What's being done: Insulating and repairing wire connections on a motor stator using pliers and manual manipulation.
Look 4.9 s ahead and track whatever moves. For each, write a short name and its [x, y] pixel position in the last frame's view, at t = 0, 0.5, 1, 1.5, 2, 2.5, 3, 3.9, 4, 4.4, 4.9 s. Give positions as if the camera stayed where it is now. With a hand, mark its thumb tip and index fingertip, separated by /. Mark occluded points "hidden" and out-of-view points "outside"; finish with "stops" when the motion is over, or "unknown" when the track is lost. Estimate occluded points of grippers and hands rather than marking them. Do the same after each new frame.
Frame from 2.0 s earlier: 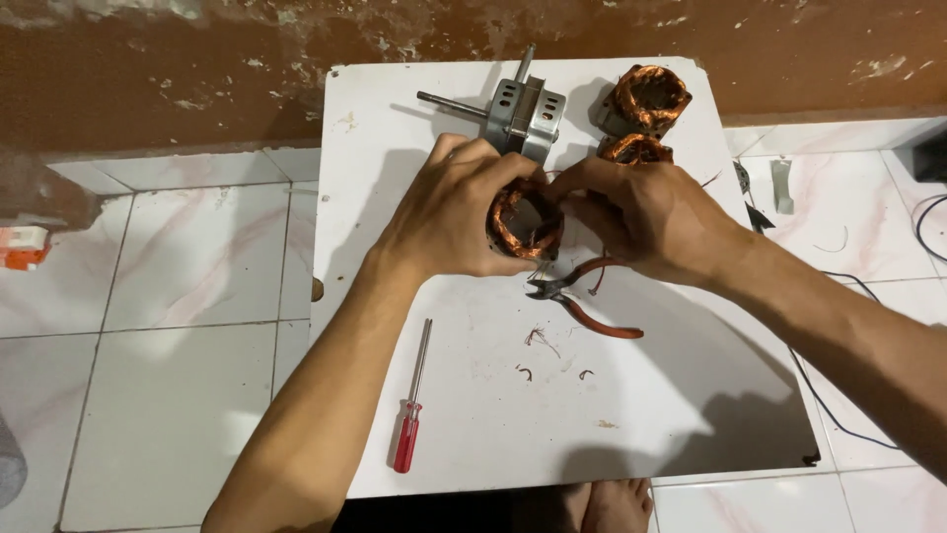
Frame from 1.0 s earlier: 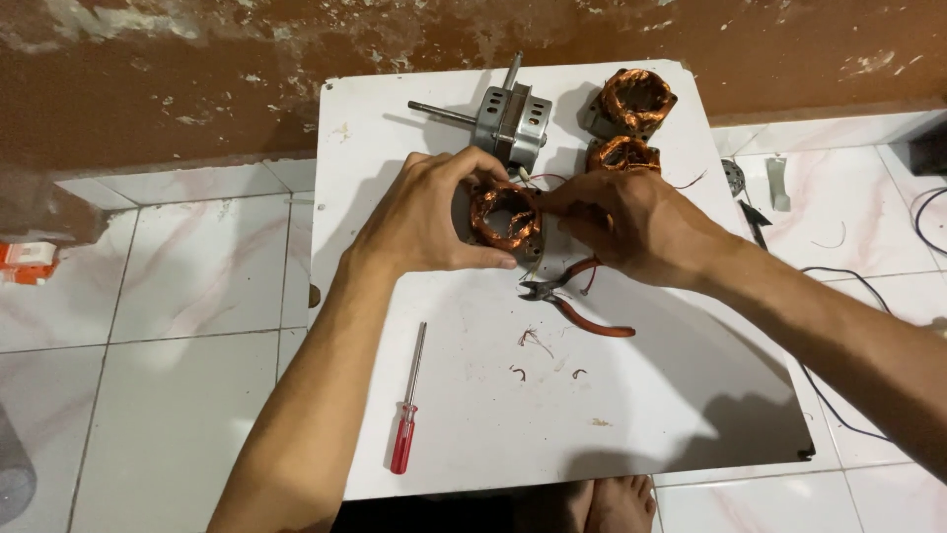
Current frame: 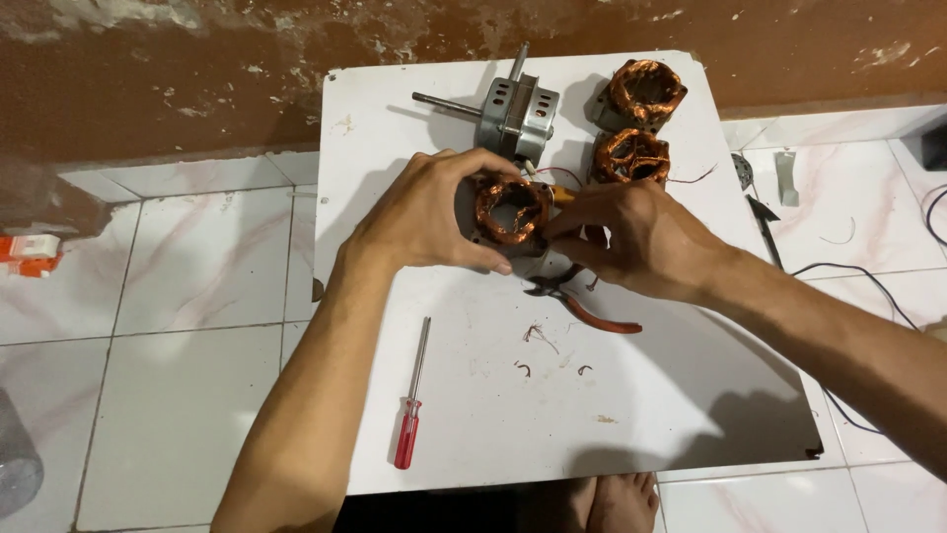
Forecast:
copper-wound motor stator with yellow and white leads: [511, 213] [513, 212] [514, 209] [517, 211] [525, 218] [537, 225] [539, 230] [530, 224] [524, 220] [513, 214] [510, 213]
left hand: [509, 273]/[516, 178] [512, 258]/[509, 180] [515, 249]/[509, 177] [523, 241]/[506, 186] [545, 255]/[507, 189] [563, 264]/[533, 186] [556, 263]/[547, 188] [543, 263]/[537, 183] [534, 258]/[530, 183] [519, 255]/[514, 177] [511, 264]/[513, 177]
right hand: [564, 250]/[551, 242] [572, 246]/[555, 230] [574, 240]/[555, 218] [577, 234]/[561, 218] [576, 234]/[568, 215] [576, 255]/[569, 234] [565, 266]/[560, 248] [588, 259]/[576, 243] [585, 265]/[574, 256] [609, 349]/[594, 261] [606, 317]/[589, 237]

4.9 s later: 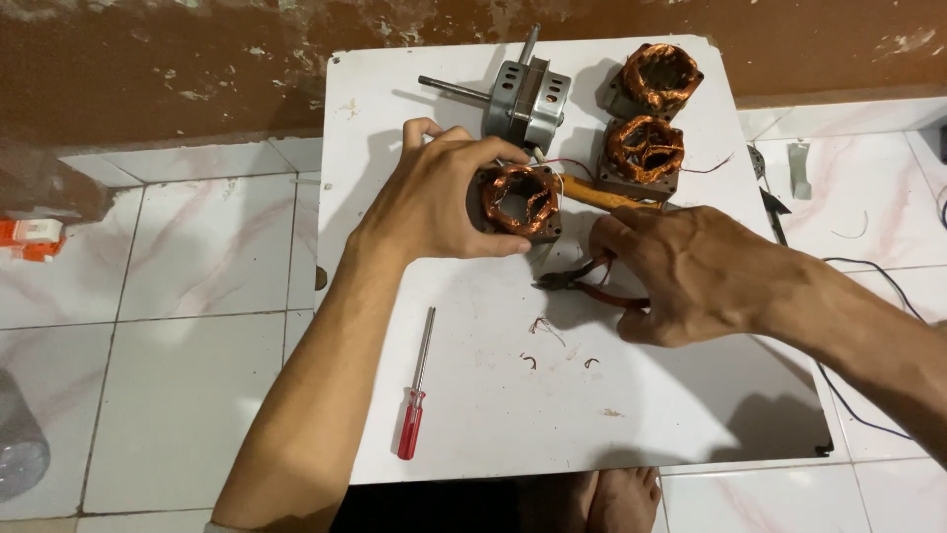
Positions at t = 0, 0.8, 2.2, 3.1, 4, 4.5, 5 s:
copper-wound motor stator with yellow and white leads: [519, 201] [517, 205] [540, 210] [546, 207] [539, 205] [524, 206] [536, 202]
red-handled cutting pliers: [580, 283] [596, 302] [625, 306] [641, 305] [620, 287] [593, 288] [604, 289]
left hand: [519, 253]/[523, 164] [529, 250]/[526, 176] [576, 229]/[558, 181] [567, 218]/[560, 178] [551, 257]/[561, 170] [547, 260]/[540, 172] [574, 240]/[550, 171]
right hand: [615, 309]/[600, 227] [603, 319]/[615, 281] [609, 318]/[617, 279] [620, 320]/[612, 275] [610, 312]/[604, 267] [595, 313]/[596, 270] [601, 310]/[601, 267]

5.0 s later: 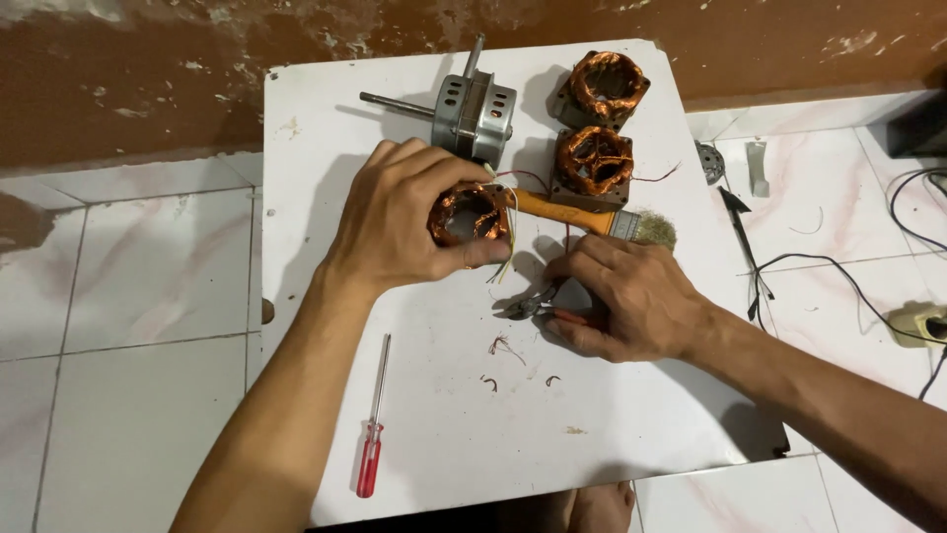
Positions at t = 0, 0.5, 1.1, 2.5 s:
copper-wound motor stator with yellow and white leads: [469, 219] [501, 230] stops
left hand: [515, 254]/[487, 183] [581, 105]/[584, 87] [608, 87]/[604, 94] [577, 134]/[607, 64]
right hand: [552, 323]/[550, 278] [560, 327]/[562, 277] [560, 327]/[564, 280] [559, 332]/[569, 290]

